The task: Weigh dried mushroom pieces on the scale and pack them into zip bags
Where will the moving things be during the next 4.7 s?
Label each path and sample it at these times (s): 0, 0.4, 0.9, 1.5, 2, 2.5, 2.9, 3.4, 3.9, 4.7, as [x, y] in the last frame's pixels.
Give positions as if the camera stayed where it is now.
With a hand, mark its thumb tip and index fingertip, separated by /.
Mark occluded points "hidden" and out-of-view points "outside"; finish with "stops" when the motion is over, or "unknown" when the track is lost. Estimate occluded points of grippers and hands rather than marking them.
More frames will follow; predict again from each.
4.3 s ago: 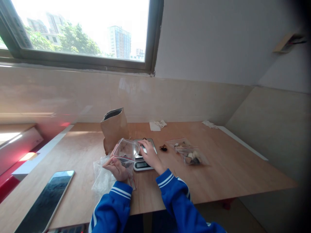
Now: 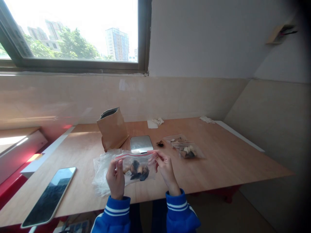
clear zip bag with red seal: [138, 166] [150, 160] [142, 163] [143, 165] [143, 165] [144, 166] stops
portion of dried mushroom pieces: [138, 171] [153, 163] [141, 165] [143, 167] stops
left hand: [121, 161]/[123, 160] [137, 163]/[140, 158] [125, 159]/[127, 155] [129, 158]/[131, 157] [128, 161]/[129, 159] [128, 161]/[128, 160] [132, 162]/[131, 160] [131, 162]/[130, 161] [133, 163]/[132, 160] [133, 164]/[133, 162]
right hand: [154, 152]/[148, 153] [158, 150]/[159, 144] [159, 152]/[160, 146] [160, 156]/[155, 154] [161, 155]/[156, 155] [160, 155]/[156, 155] [159, 155]/[157, 156] [158, 157]/[157, 157] [156, 159]/[155, 158] [156, 160]/[154, 159]

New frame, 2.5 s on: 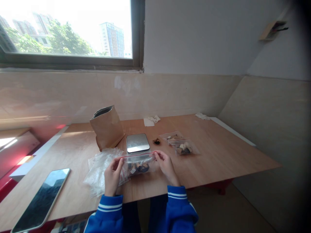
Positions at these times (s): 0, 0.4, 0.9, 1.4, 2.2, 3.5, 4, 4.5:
left hand: [124, 161]/[124, 159] [127, 161]/[127, 159] [126, 162]/[126, 160] [128, 162]/[128, 159] [128, 163]/[129, 161] [134, 164]/[133, 162] [133, 166]/[133, 165] [135, 165]/[135, 165]
right hand: [156, 153]/[152, 154] [155, 154]/[153, 155] [154, 156]/[153, 155] [152, 157]/[151, 156] [152, 158]/[150, 158] [147, 161]/[145, 159] [146, 160]/[145, 159] [142, 162]/[142, 163]

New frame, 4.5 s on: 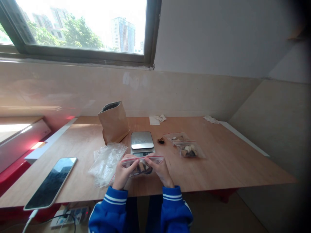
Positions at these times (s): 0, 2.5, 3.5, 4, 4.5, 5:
clear zip bag with red seal: [142, 166] [193, 159] stops
brown paper pouch with red label: [114, 123] [114, 124] [123, 143] [124, 144] [122, 143] [120, 139]
portion of dried mushroom pieces: [143, 168] [192, 162] stops
left hand: [139, 161]/[139, 162] [114, 141]/[110, 137] [111, 145]/[111, 138] stops
right hand: [146, 159]/[145, 160] [159, 144]/[155, 139] [129, 145]/[122, 144] unknown

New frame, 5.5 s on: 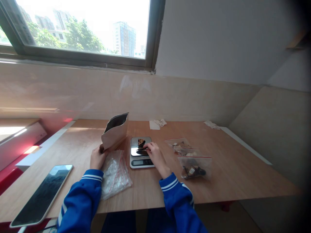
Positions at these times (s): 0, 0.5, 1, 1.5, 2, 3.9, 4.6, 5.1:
brown paper pouch with red label: [116, 131] [115, 131] [115, 132] [116, 132] [116, 132] [119, 145] [119, 137] [118, 138]
right hand: [149, 149]/[143, 148] [149, 149]/[144, 144] [150, 137]/[151, 136] [144, 150]/[143, 146] [141, 152]/[138, 151] unknown

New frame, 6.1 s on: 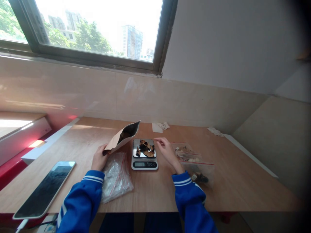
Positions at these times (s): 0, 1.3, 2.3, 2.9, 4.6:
brown paper pouch with red label: [122, 137] [123, 146] [116, 130] [117, 130] [121, 139]
left hand: [108, 152]/[110, 145] [109, 153]/[111, 145] [111, 148]/[108, 144] [93, 151]/[91, 149] [112, 151]/[113, 142]
right hand: [158, 142]/[154, 140] [130, 149]/[124, 148] [145, 156]/[142, 154] [169, 170]/[164, 165] [133, 132]/[128, 131]

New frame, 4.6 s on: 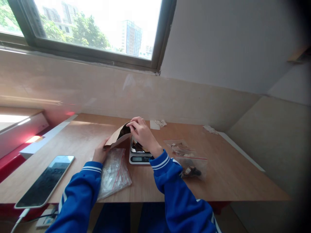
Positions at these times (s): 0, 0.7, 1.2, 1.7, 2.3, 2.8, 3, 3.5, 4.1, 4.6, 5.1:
brown paper pouch with red label: [118, 135] [123, 142] [123, 135] [110, 126] stops
flat dark mushroom piece: hidden hidden hidden hidden [139, 149] [165, 151] [170, 160] stops
small brown mushroom piece: [134, 147] [134, 147] [134, 147] [134, 147] [134, 147] [134, 147] [134, 147] [145, 152] [163, 148] [163, 148] hidden
left hand: [110, 147]/[110, 138] [111, 147]/[113, 139] [111, 147]/[111, 138] [108, 143]/[103, 139] stops
right hand: [131, 127]/[125, 127] [111, 138]/[113, 137] [144, 136]/[144, 137] [150, 146]/[149, 146] [141, 153]/[138, 152] [165, 142]/[164, 140] [147, 149]/[146, 145] [147, 152]/[146, 152] [150, 149]/[148, 143] [140, 150]/[135, 149] [157, 152]/[151, 150]

